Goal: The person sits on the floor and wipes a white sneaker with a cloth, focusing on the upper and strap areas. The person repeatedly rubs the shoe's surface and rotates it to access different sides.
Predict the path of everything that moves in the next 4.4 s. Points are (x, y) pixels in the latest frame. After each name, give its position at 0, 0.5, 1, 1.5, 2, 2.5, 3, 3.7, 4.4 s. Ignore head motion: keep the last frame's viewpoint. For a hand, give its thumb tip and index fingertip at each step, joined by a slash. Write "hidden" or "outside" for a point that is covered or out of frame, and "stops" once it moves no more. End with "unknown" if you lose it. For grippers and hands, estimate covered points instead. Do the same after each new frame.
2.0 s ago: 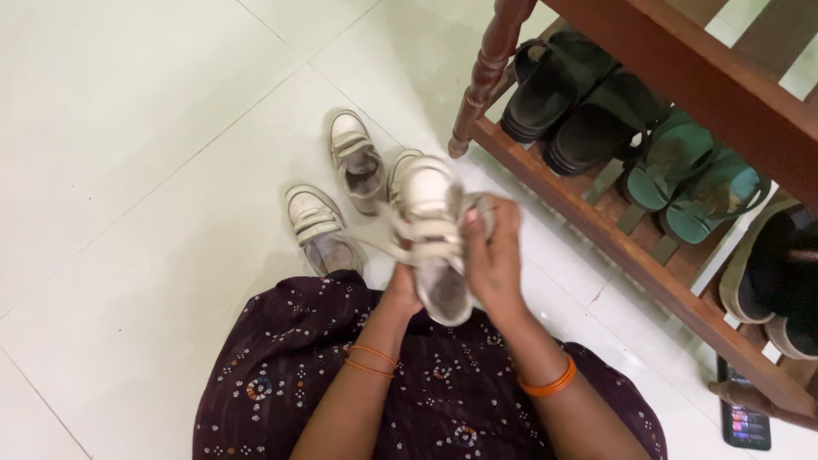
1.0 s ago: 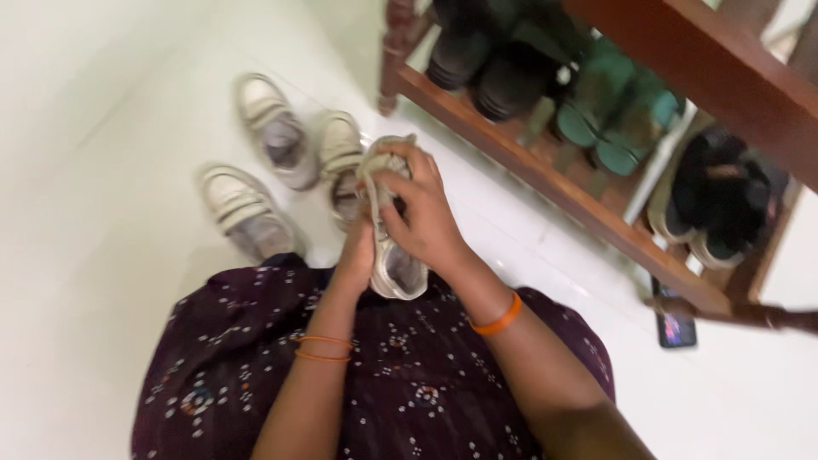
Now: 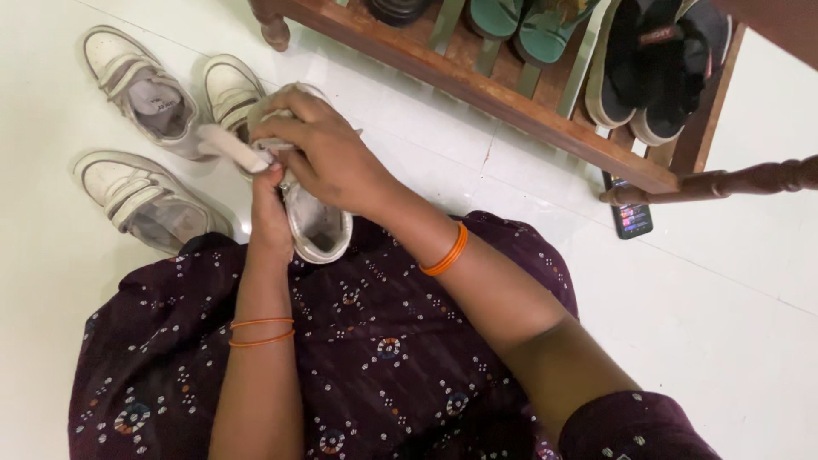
white velcro sneaker: (304, 185) (261, 157) (314, 178) (341, 183) (311, 169) (326, 177) (307, 168) (319, 174) (317, 185)
beige striped cloth: (275, 125) (285, 123) (295, 117) (323, 80) (297, 76) (313, 77) (318, 72) (310, 98) (281, 134)
left hand: (275, 163)/(291, 144) (224, 163)/(209, 110) (276, 168)/(288, 142) (316, 179)/(317, 126) (278, 157)/(267, 111) (290, 159)/(281, 112) (269, 153)/(256, 104) (286, 152)/(298, 128) (289, 155)/(292, 134)
right hand: (284, 155)/(256, 136) (296, 130)/(280, 105) (306, 146)/(272, 128) (330, 107)/(301, 88) (303, 101)/(272, 77) (310, 97)/(292, 78) (306, 90)/(300, 55) (311, 106)/(293, 90) (278, 149)/(265, 126)

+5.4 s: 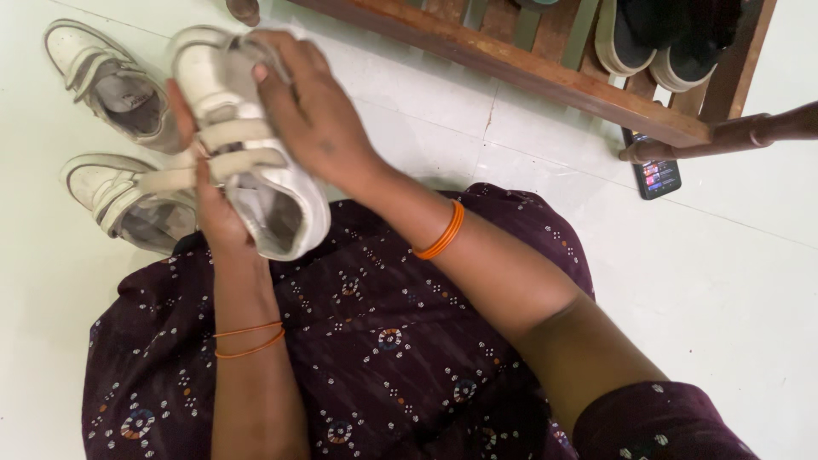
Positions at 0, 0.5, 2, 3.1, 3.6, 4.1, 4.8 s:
white velcro sneaker: (245, 143) (296, 181) (286, 172) (287, 163) (260, 160) (271, 159) (277, 167)
beige striped cloth: (262, 57) (232, 127) (242, 116) (263, 62) (251, 106) (256, 92) (300, 53)
left hand: (197, 141)/(177, 91) (257, 156)/(254, 132) (242, 151)/(250, 132) (241, 146)/(238, 95) (211, 146)/(203, 98) (235, 143)/(218, 94) (225, 158)/(248, 115)
right hand: (265, 72)/(252, 42) (242, 147)/(217, 127) (256, 133)/(229, 92) (270, 78)/(264, 29) (261, 125)/(241, 82) (266, 107)/(259, 72) (313, 35)/(299, 33)

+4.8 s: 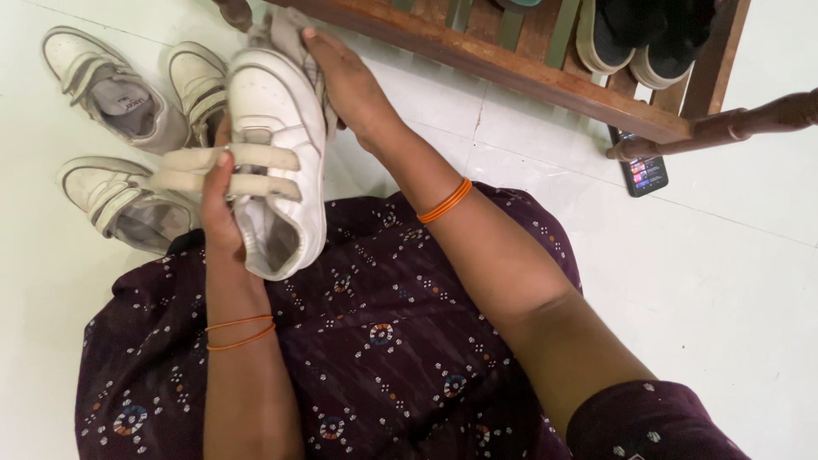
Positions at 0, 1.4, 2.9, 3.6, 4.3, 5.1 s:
white velcro sneaker: (275, 164) (241, 154) (431, 226) (438, 226) (436, 222) (426, 218)
beige striped cloth: (297, 51) (280, 88) (450, 183) (461, 182) (463, 182) (440, 175)
left hand: (223, 154)/(245, 112) (179, 153)/(209, 130) (396, 212)/(408, 173) (401, 214)/(432, 211) (406, 215)/(434, 207) (394, 212)/(420, 204)
right hand: (309, 32)/(295, 31) (286, 73)/(288, 69) (661, 170)/(657, 143) (654, 126)/(663, 104) (658, 131)/(661, 116) (681, 181)/(665, 155)

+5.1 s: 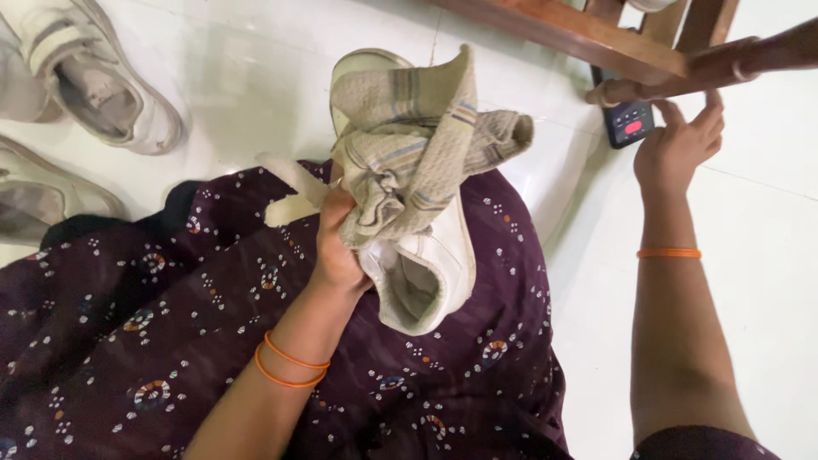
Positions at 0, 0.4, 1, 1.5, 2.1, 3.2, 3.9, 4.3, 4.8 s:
white velcro sneaker: (403, 202) (404, 200) (407, 202) (282, 138) (219, 118) (227, 138) (157, 107) (199, 107) (254, 122)
beige striped cloth: (419, 147) (416, 140) (414, 139) (272, 70) outside (142, 7) (123, 50) (232, 15) (306, 91)
left hand: (363, 196)/(395, 184) (372, 198)/(395, 185) (364, 180)/(390, 159) (236, 131)/(216, 86) (163, 99)/(146, 58) (171, 109)/(156, 61) (72, 103)/(80, 50) (117, 105)/(153, 77) (166, 108)/(206, 87)
right hand: (666, 139)/(652, 108) (660, 150)/(643, 124) (666, 153)/(652, 119) (325, 135)/(317, 25) (248, 3)/outside (182, 51)/outside (142, 92)/(101, 32) outside (379, 88)/(374, 46)

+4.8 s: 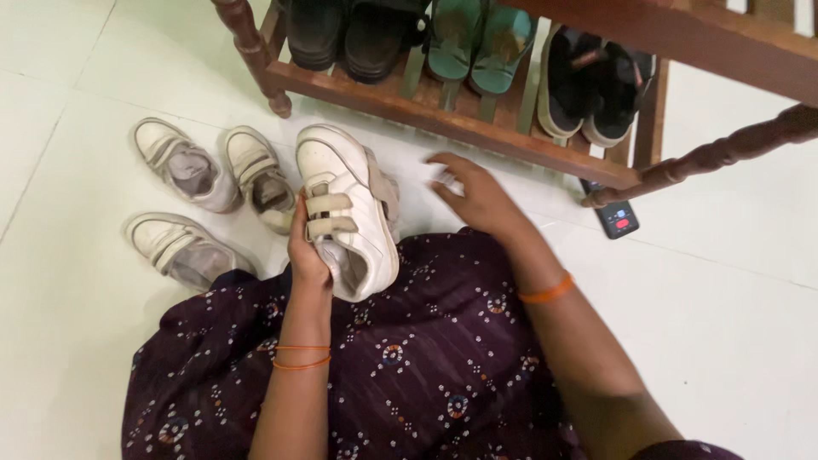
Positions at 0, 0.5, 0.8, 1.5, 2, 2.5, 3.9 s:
white velcro sneaker: (346, 211) (370, 210) (361, 208) (358, 206) (354, 207) (299, 195) (332, 219)
beige striped cloth: (382, 192) (411, 191) (403, 187) (397, 187) (391, 187) (346, 158) (325, 181)
left hand: (297, 201)/(321, 189) (326, 191)/(350, 173) (318, 192)/(340, 173) (314, 194)/(332, 174) (309, 195)/(330, 175) (250, 193)/(274, 178) (295, 201)/(313, 190)
right hand: (431, 187)/(428, 163) (601, 250)/(637, 230) (622, 245)/(646, 223) (625, 251)/(650, 229) (544, 201)/(534, 187) (328, 126)/(324, 131) (529, 198)/(548, 186)

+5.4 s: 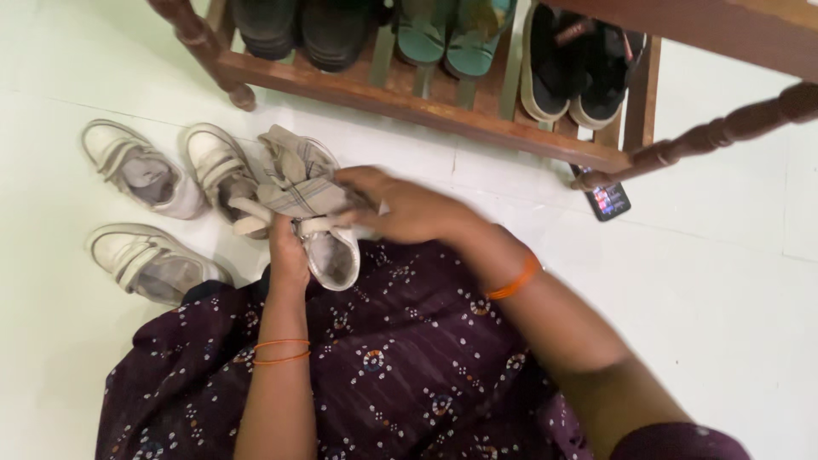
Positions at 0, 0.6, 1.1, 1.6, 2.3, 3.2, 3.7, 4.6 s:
white velcro sneaker: (320, 215) (278, 218) (303, 221) (288, 210) (269, 210) (282, 218) (279, 214) (321, 229)
beige striped cloth: (302, 179) (268, 162) (306, 126) (274, 140) (236, 172) (242, 166) (255, 164) (261, 171)
left hand: (286, 204)/(300, 189) (227, 211)/(217, 181) (249, 214)/(257, 171) (234, 202)/(255, 175) (227, 211)/(221, 178) (220, 210)/(226, 174) (234, 207)/(261, 187) (310, 208)/(292, 179)
right hand: (346, 221)/(337, 174) (297, 196)/(296, 172) (296, 127)/(298, 115) (275, 160)/(280, 134) (240, 198)/(222, 145) (262, 174)/(234, 119) (262, 162)/(248, 122) (256, 178)/(252, 141)

